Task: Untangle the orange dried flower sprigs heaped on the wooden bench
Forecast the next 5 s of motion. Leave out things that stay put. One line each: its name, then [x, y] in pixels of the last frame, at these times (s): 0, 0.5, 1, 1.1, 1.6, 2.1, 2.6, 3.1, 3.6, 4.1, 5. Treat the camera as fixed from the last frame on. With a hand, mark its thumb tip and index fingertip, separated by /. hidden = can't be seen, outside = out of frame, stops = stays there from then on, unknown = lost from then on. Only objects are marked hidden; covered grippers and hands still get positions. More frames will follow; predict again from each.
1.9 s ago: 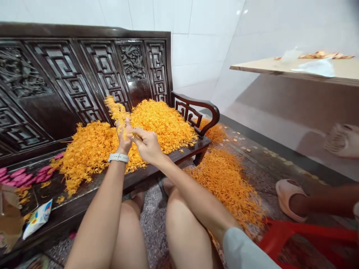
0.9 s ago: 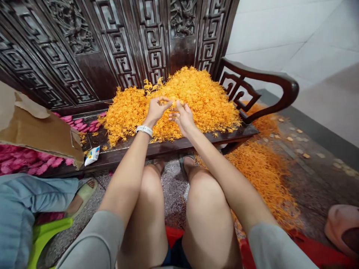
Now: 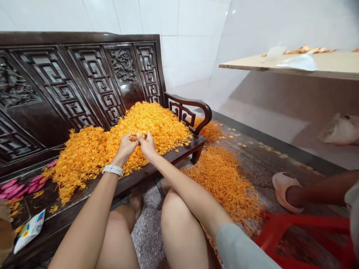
orange flower sprig: [135, 137] [142, 137] [115, 139] [112, 129] [116, 130] [116, 133] [116, 135] [128, 135] [131, 137] [129, 132] [117, 126]
left hand: [146, 140]/[140, 137] [146, 137]/[141, 140] [123, 135]/[121, 137] [116, 131]/[116, 134] [130, 129]/[127, 132] unknown
right hand: [138, 133]/[141, 135] [152, 133]/[151, 131] [127, 167]/[132, 164] [142, 144]/[139, 148] [125, 127]/[130, 131] [106, 152]/[107, 153] [131, 131]/[134, 133] [138, 125]/[138, 127] [133, 131]/[137, 133] [130, 130]/[137, 130] [147, 134]/[142, 142]

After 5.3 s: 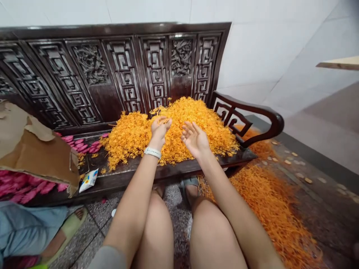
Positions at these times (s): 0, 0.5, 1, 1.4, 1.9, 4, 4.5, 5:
orange flower sprig: [160, 112] [160, 109] [160, 111] [181, 128] [170, 124] [155, 122] [178, 143] [178, 139]
left hand: [172, 120]/[166, 118] [167, 115]/[168, 114] [159, 111]/[164, 115] [184, 124]/[181, 126] [180, 127]/[177, 127] [164, 126]/[164, 134] [178, 142]/[173, 146] [181, 140]/[176, 144]
right hand: [191, 121]/[187, 122] [190, 127]/[193, 131] [185, 140]/[187, 137] [189, 126]/[189, 127] [202, 123]/[190, 126] [186, 132]/[183, 128] [177, 137]/[176, 140] [183, 136]/[185, 143]

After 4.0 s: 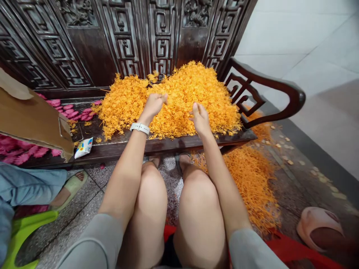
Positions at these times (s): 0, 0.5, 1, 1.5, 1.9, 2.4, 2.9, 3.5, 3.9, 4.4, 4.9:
orange flower sprig: [158, 87] [182, 115] [183, 111] [181, 109] [158, 101] [155, 94] [179, 106] [184, 114] [186, 109] [181, 105] [185, 96]
left hand: [167, 94]/[167, 104] [183, 115]/[176, 118] [187, 112]/[180, 117] [184, 104]/[178, 115] [163, 105]/[160, 110] [156, 96]/[155, 104] [174, 112]/[176, 115] [181, 118]/[184, 122] [191, 115]/[189, 112] [184, 102]/[182, 102] [188, 91]/[184, 94]
right hand: [193, 103]/[189, 99] [183, 108]/[180, 112] [189, 107]/[190, 116] [201, 104]/[199, 113] [256, 98]/[238, 109] [186, 80]/[183, 91] [176, 107]/[180, 93] [188, 111]/[187, 98] [190, 104]/[188, 106] [183, 105]/[186, 110] [189, 94]/[188, 95]

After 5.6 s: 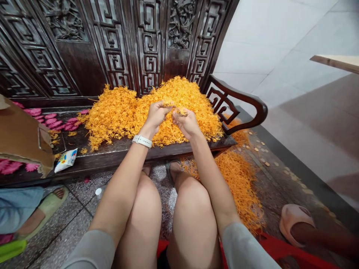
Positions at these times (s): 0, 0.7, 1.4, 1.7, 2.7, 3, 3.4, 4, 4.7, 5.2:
orange flower sprig: [172, 108] [150, 99] [172, 107] [177, 108] [180, 112] [181, 111] [180, 112] [179, 113] [155, 103] [169, 115]
left hand: [173, 107]/[173, 107] [153, 99]/[154, 94] [172, 106]/[175, 100] [174, 107]/[181, 101] [184, 107]/[185, 105] [182, 108]/[184, 107] [182, 109]/[178, 117] [181, 105]/[178, 115] [156, 98]/[159, 105] [170, 113]/[167, 120]
right hand: [170, 111]/[174, 112] [179, 101]/[179, 102] [172, 110]/[175, 104] [169, 112]/[178, 98] [175, 118]/[186, 101] [180, 114]/[183, 103] [180, 112]/[180, 106] [177, 112]/[181, 115] [181, 107]/[183, 100] [170, 116]/[171, 118]

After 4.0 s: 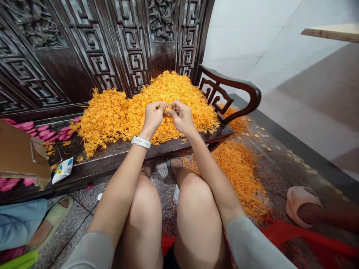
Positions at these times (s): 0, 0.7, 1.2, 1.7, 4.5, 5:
orange flower sprig: [167, 108] [143, 101] [156, 112] [112, 87] hidden hidden
left hand: [168, 101]/[167, 111] [142, 96]/[146, 103] [159, 110]/[157, 118] [112, 80]/[120, 90] [115, 120]/[114, 122] [125, 131]/[125, 134]
right hand: [165, 108]/[170, 111] [169, 102]/[172, 95] [155, 113]/[159, 115] [181, 104]/[184, 109] [171, 156]/[171, 159] [120, 119]/[125, 124]

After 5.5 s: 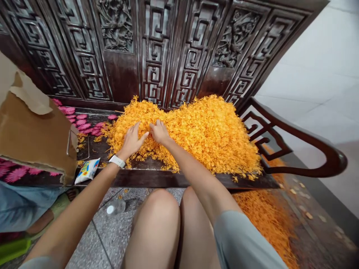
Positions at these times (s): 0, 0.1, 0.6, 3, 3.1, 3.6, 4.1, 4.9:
orange flower sprig: [150, 127] [150, 126] [189, 102] [228, 146] [229, 145] [228, 139] [223, 148] [219, 159]
right hand: [150, 130]/[150, 128] [150, 131]/[151, 128] [210, 85]/[219, 93] [241, 132]/[234, 139] [236, 132]/[230, 138] [239, 133]/[229, 134] [235, 131]/[226, 138] [225, 134]/[218, 147]

